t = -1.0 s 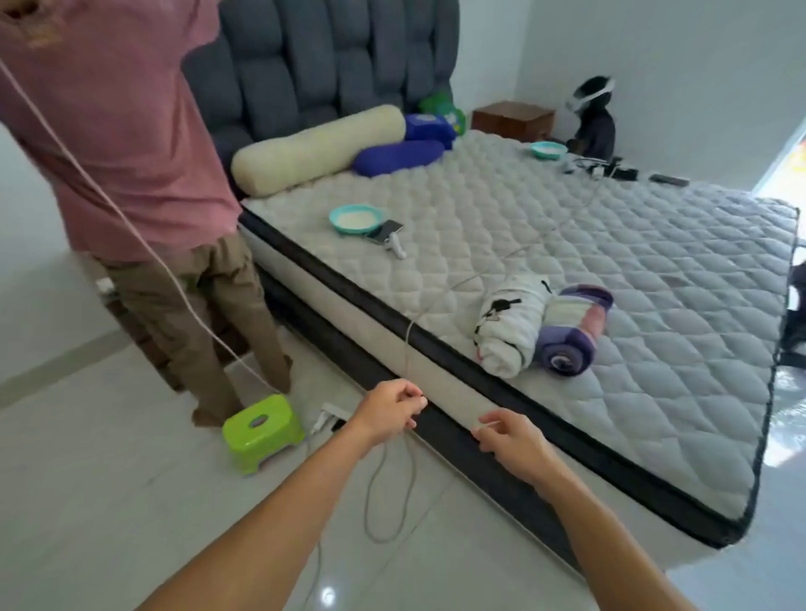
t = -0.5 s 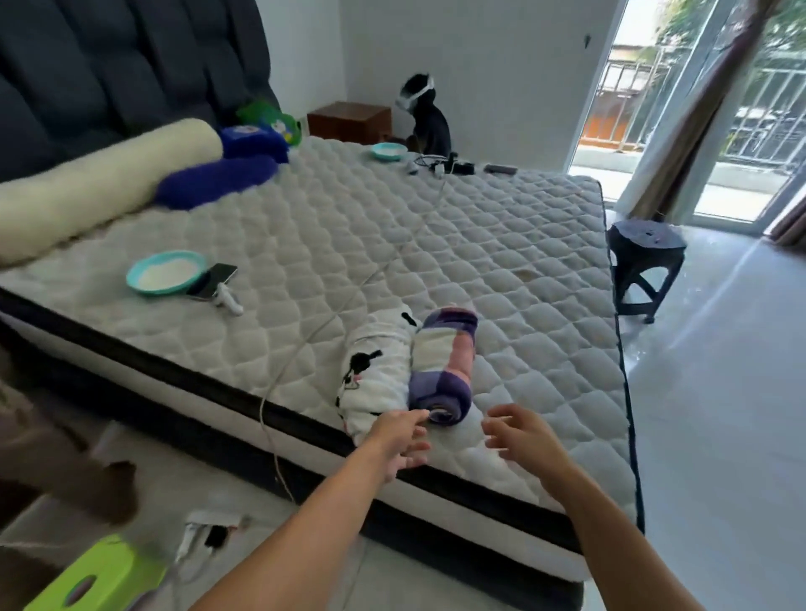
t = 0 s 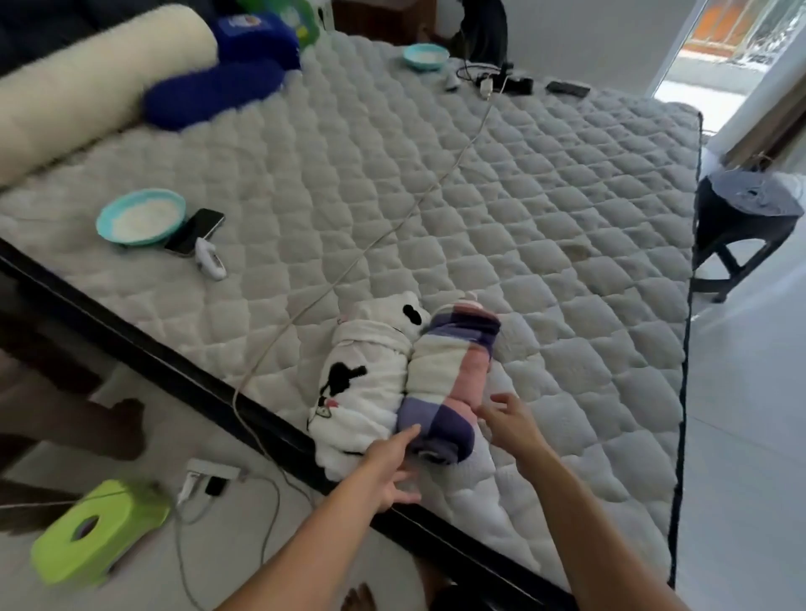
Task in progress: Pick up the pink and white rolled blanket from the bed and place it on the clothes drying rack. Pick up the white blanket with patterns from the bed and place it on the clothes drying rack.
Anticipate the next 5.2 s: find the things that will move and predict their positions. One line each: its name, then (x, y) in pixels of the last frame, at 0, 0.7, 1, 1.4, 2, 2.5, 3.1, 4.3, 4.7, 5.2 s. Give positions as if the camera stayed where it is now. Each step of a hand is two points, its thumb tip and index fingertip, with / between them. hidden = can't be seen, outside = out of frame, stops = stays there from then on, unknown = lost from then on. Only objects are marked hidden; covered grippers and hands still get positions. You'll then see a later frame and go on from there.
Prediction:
pink, white and purple rolled blanket: (450, 380) (451, 377) (456, 377) (442, 366) outside hidden hidden hidden hidden hidden
left hand: (424, 429)/(413, 440) (434, 405)/(427, 434) (438, 408)/(427, 434) (412, 421)/(414, 439) outside unknown
right hand: (471, 405)/(483, 399) (464, 331)/(475, 326) (478, 333)/(480, 326) (463, 310)/(466, 298) outside unknown

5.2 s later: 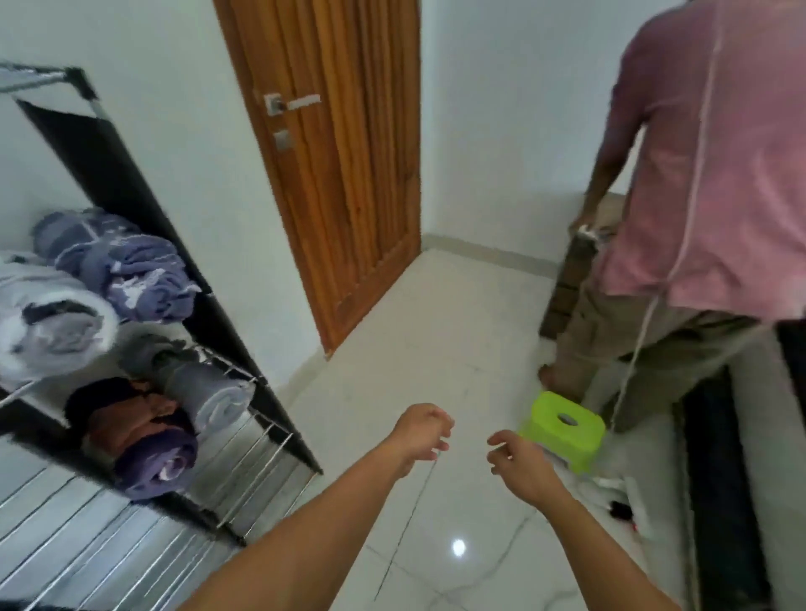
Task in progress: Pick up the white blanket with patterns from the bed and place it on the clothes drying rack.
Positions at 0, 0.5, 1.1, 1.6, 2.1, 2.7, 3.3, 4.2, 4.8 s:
white rolled blanket with black patterns: outside outside outside outside outside outside outside (53, 559) (72, 537)
left hand: (447, 425)/(454, 425) outside outside outside outside outside outside outside/(0, 601) (57, 587)/(16, 585)
right hand: (493, 456)/(487, 450) outside outside outside outside outside outside/(184, 542) (4, 509)/(26, 508) (42, 535)/(71, 491)

